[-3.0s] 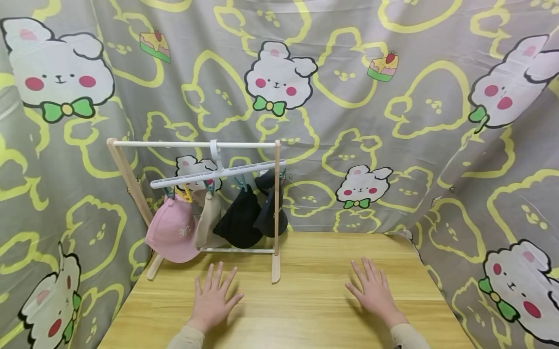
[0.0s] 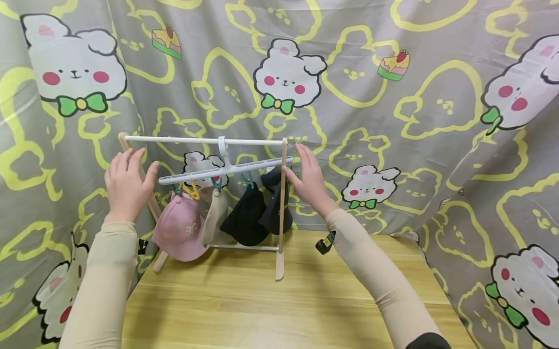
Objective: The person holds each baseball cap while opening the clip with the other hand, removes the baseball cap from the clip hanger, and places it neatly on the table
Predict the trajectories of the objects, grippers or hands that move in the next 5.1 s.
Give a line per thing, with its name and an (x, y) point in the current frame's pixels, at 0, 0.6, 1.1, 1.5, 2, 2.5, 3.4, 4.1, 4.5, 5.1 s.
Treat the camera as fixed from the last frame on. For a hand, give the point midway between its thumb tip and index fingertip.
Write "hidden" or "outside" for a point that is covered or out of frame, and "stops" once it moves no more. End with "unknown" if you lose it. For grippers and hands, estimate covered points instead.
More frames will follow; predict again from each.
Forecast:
wooden rack with white rails: (215, 195) (215, 195) (215, 194) (215, 194) (216, 195) (226, 195) (240, 197) (251, 197) (257, 197) (262, 198)
pale blue clip hanger: (226, 170) (226, 170) (226, 170) (226, 170) (227, 171) (237, 172) (253, 173) (265, 173) (271, 174) (278, 175)
pink baseball cap: (180, 228) (180, 228) (180, 228) (180, 228) (182, 228) (191, 228) (205, 238) (217, 242) (225, 247) (235, 253)
left hand: (146, 155) (139, 134) (139, 130) (145, 134) (148, 136) unknown
right hand: (290, 156) (262, 138) (260, 141) (260, 141) (263, 143) (274, 143) (293, 143) (307, 143) (315, 144) (323, 145)

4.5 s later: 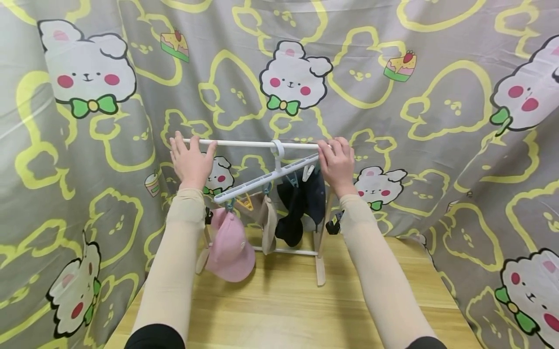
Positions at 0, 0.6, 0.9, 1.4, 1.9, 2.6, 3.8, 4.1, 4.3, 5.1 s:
wooden rack with white rails: (262, 198) (268, 199) (268, 200) (271, 200) (282, 200) (292, 199) (301, 197) stops
pale blue clip hanger: (277, 174) (283, 175) (284, 176) (288, 176) (300, 176) (310, 176) (316, 174) stops
pink baseball cap: (231, 246) (241, 252) (238, 252) (238, 253) (258, 254) (273, 253) (279, 250) stops
right hand: (320, 145) (328, 146) (329, 146) (335, 147) (349, 147) (361, 144) (371, 143) stops

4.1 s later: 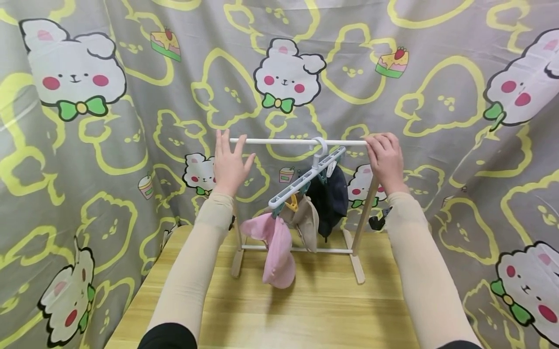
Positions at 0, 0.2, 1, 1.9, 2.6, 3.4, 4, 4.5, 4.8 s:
left hand: (249, 143) (248, 144) (245, 146) (248, 154) (249, 180) (257, 201) (259, 215) (263, 236) (269, 251)
right hand: (368, 140) (368, 141) (368, 141) (367, 140) (366, 141) (367, 153) (353, 173) (336, 187) (329, 194)

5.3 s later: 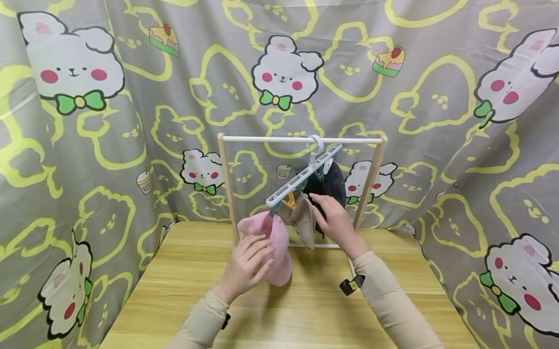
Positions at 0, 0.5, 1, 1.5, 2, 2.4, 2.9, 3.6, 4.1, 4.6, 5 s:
pink baseball cap: (276, 248) (276, 247) (274, 244) (263, 240) (262, 237) (262, 234) (262, 232) (253, 234) (250, 237) stops
left hand: (273, 255) (279, 260) (283, 258) (268, 251) (260, 248) (263, 247) (270, 245) (263, 239) (259, 244) (257, 247) (257, 249)
right hand: (312, 202) (299, 212) (285, 214) (276, 209) (268, 204) (265, 202) (264, 201) (262, 200) (259, 196) (256, 198) (256, 200)

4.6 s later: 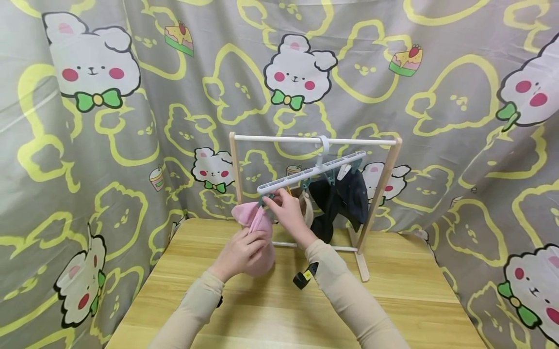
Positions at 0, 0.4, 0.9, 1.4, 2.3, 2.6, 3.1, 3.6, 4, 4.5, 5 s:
pink baseball cap: (259, 237) (259, 238) (260, 240) (262, 242) (257, 243) (256, 244) (256, 244) (254, 244) (254, 245) (253, 246) (244, 257)
left hand: (266, 247) (266, 249) (266, 250) (268, 251) (265, 248) (264, 248) (263, 248) (262, 248) (263, 251) (262, 253) (251, 251)

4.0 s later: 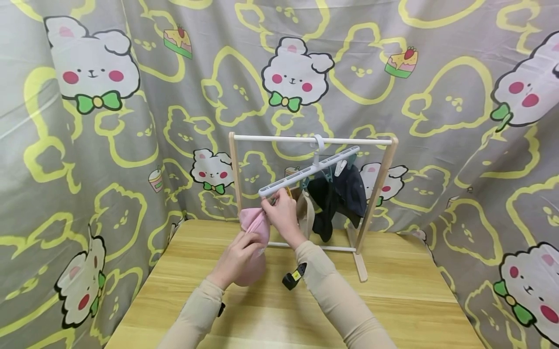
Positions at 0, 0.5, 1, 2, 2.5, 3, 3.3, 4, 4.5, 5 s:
pink baseball cap: (252, 244) (252, 245) (243, 256) (235, 257) (231, 258) (226, 260) (221, 264) (215, 268) (210, 270) (205, 273)
left hand: (261, 250) (260, 252) (250, 251) (240, 250) (232, 248) (225, 250) (223, 253) (210, 257) (200, 260) (193, 263)

